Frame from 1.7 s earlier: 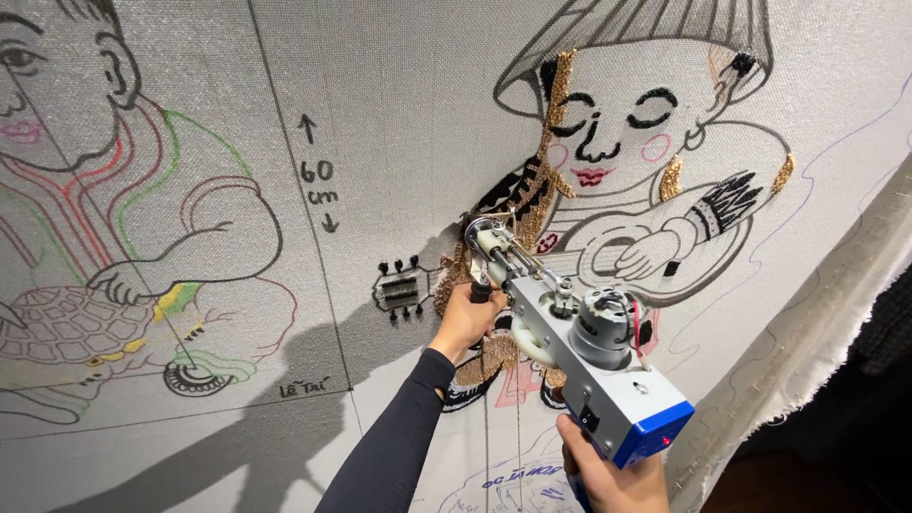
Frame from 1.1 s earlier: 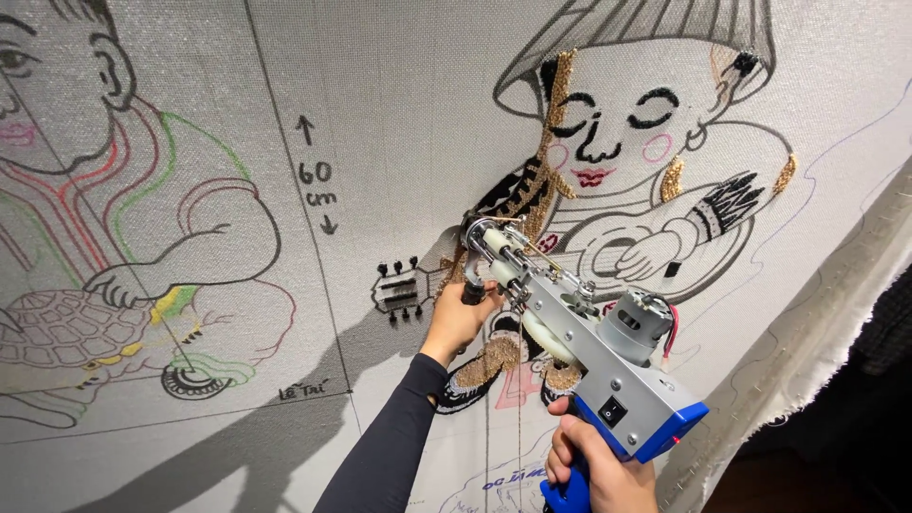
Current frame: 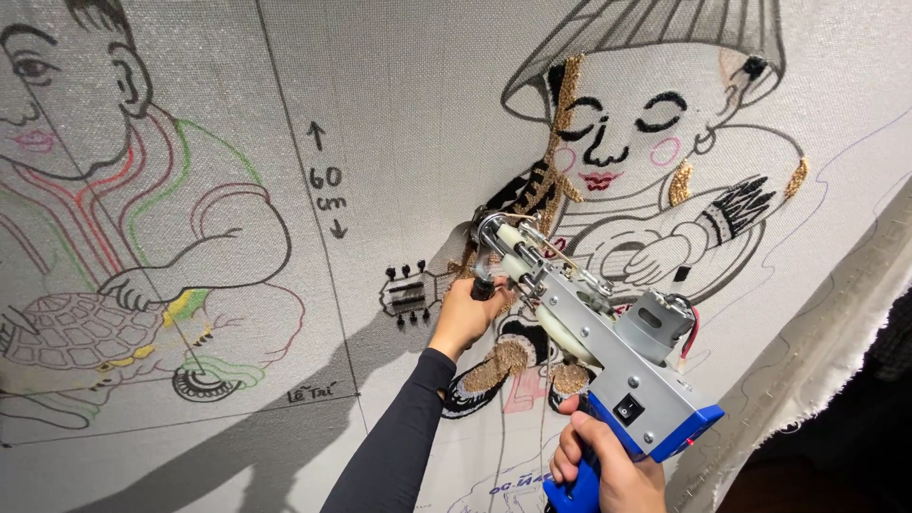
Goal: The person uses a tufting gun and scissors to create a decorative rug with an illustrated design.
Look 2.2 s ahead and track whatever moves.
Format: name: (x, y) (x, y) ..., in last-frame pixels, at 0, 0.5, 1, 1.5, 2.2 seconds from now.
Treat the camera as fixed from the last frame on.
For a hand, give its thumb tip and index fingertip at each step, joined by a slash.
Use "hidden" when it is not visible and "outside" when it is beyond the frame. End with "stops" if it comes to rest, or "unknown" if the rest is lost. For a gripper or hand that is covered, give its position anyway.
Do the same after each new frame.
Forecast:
silver and blue tufting gun: (596, 339) (599, 336) (617, 335) (669, 358) (678, 370)
left hand: (509, 293)/(504, 285) (513, 293)/(508, 283) (531, 300)/(523, 282) (561, 324)/(562, 312) (553, 329)/(558, 324)
right hand: (579, 416)/(568, 407) (583, 417)/(569, 408) (617, 426)/(592, 404) (687, 464)/(646, 430) (711, 479)/(661, 440)

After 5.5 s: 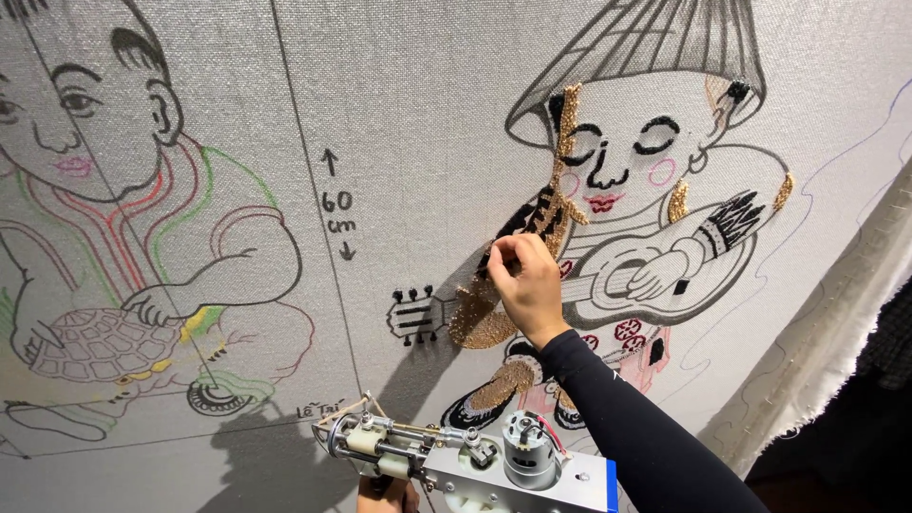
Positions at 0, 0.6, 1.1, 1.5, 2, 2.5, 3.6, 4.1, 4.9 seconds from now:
left hand: (409, 460)/(409, 455) (407, 460)/(406, 457) (409, 466)/(413, 472) (410, 465)/(412, 485) (410, 465)/(412, 493) (408, 460)/(415, 470) (408, 461)/(407, 465) (406, 466)/(409, 475) (406, 462)/(410, 478)
right hand: (493, 251)/(498, 249) (493, 256)/(498, 256) (487, 242)/(494, 244) (502, 248)/(507, 252) (495, 252)/(500, 248) (494, 249)/(500, 252) (519, 255)/(526, 248) (492, 257)/(498, 251) (509, 269)/(514, 265)

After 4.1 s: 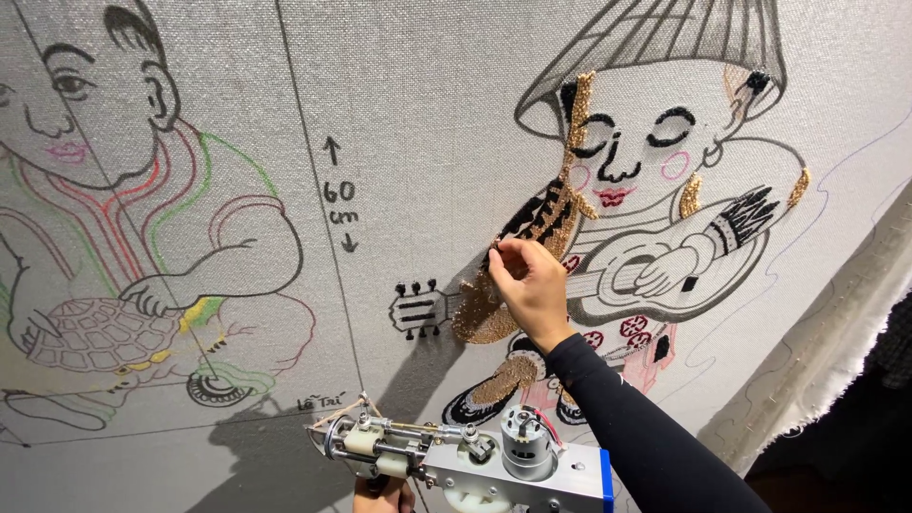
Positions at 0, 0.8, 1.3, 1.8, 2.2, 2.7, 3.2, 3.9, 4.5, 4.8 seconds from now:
silver and blue tufting gun: (469, 463) (467, 460) (470, 462) (466, 462) (469, 457) (454, 456) (442, 454) (496, 454) (548, 413) (546, 402)
small metal scissors: hidden hidden hidden hidden (606, 420) (606, 420) (606, 420) (638, 403) (705, 263) (617, 253)
left hand: (403, 461)/(406, 470) (403, 458)/(407, 473) (405, 458)/(407, 467) (405, 462)/(406, 469) (403, 460)/(402, 465) (394, 454)/(393, 456) (401, 452)/(397, 439) (444, 438)/(440, 420) (482, 383)/(483, 366) (465, 379)/(464, 380)
right hand: (494, 253)/(500, 248) (511, 267)/(516, 263) (502, 254)/(506, 249) (517, 273)/(517, 268) (510, 316)/(505, 326) (592, 366)/(594, 368) (609, 429)/(615, 437) (624, 414)/(625, 421) (640, 276)/(621, 270) (559, 261)/(556, 248)

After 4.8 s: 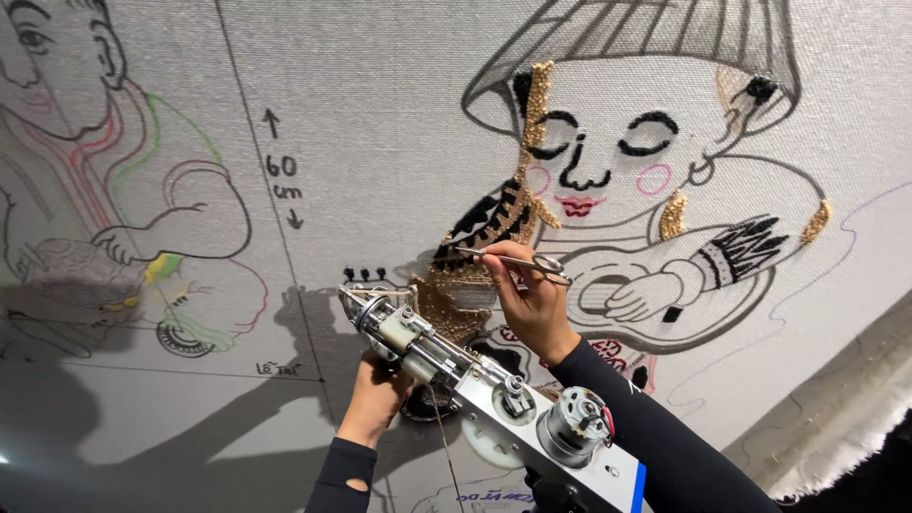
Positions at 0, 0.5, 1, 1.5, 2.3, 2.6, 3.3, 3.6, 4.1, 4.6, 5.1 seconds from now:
silver and blue tufting gun: (492, 408) (470, 389) (471, 400) (469, 400) (464, 402) (465, 404) (465, 408) stops
small metal scissors: (520, 262) (495, 260) (484, 265) (484, 265) (476, 265) (468, 266) (480, 263) (470, 264) (479, 255) (484, 250) (490, 243)
left hand: (414, 367)/(412, 368) (392, 368)/(389, 376) (395, 374)/(395, 385) (397, 377)/(397, 389) (393, 380)/(392, 390) (394, 382)/(394, 393) (395, 383)/(394, 397) (393, 383)/(392, 400) (395, 386)/(393, 402) stops
right hand: (489, 262)/(490, 248) (470, 257)/(468, 239) (461, 253)/(460, 235) (463, 255)/(460, 239) (460, 253)/(459, 237) (453, 245)/(453, 231) (464, 250)/(464, 237) (455, 248)/(455, 234) (464, 245)/(465, 231) (468, 243)/(468, 230) (471, 241)/(470, 228)

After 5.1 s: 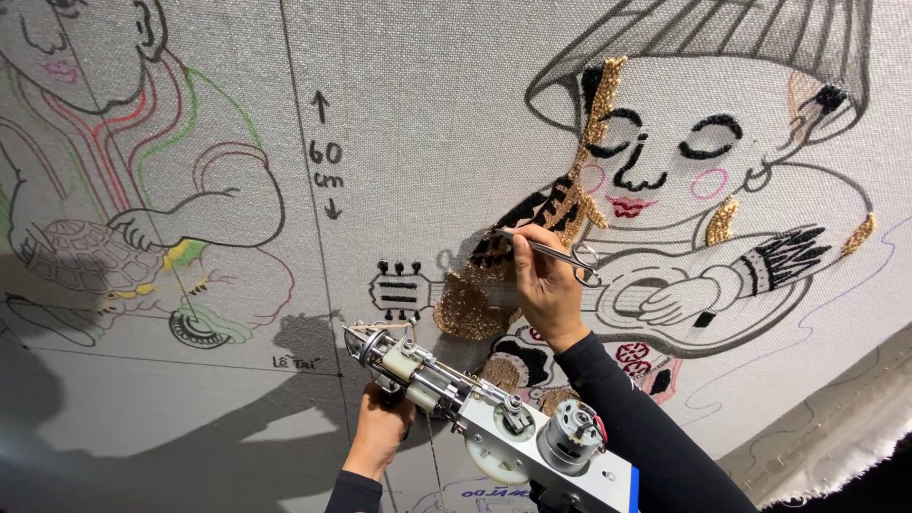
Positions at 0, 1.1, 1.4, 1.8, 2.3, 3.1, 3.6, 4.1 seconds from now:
small metal scissors: (551, 252) (560, 233) (567, 231) stops
right hand: (515, 246)/(513, 232) (527, 230)/(522, 227) stops

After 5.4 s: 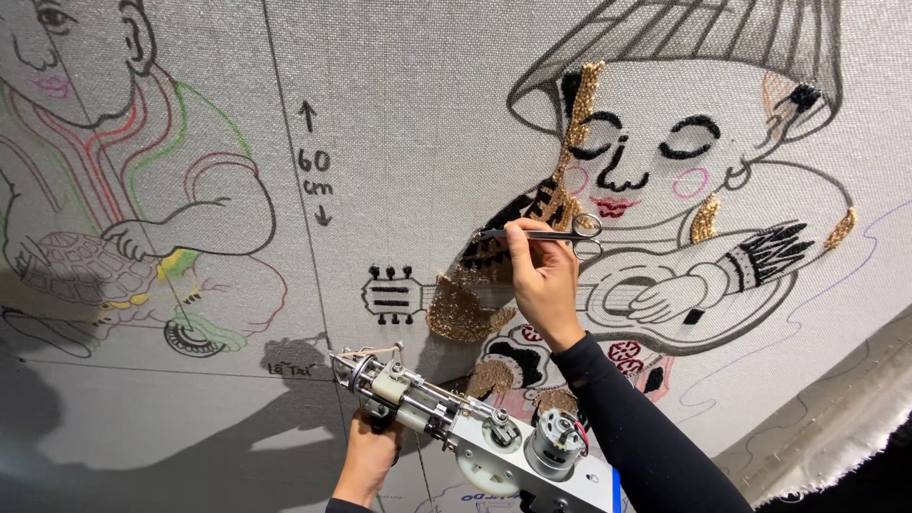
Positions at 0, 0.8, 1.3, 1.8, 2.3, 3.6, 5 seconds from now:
silver and blue tufting gun: (476, 430) (473, 431) (468, 431) (461, 431) (461, 432) (455, 452) (453, 458)
small metal scissors: (549, 235) (549, 234) (523, 205) (493, 220) (530, 232) (517, 235) (562, 257)
left hand: (404, 414)/(404, 421) (400, 422)/(406, 420) (395, 421)/(397, 429) (390, 421)/(391, 428) (390, 420)/(390, 434) (380, 450)/(383, 456) (381, 458)/(381, 461)
right hand: (513, 233)/(506, 228) (513, 232)/(506, 228) (516, 234)/(509, 244) (476, 233)/(479, 240) (494, 244)/(498, 250) (493, 241)/(489, 241) (523, 251)/(515, 236)

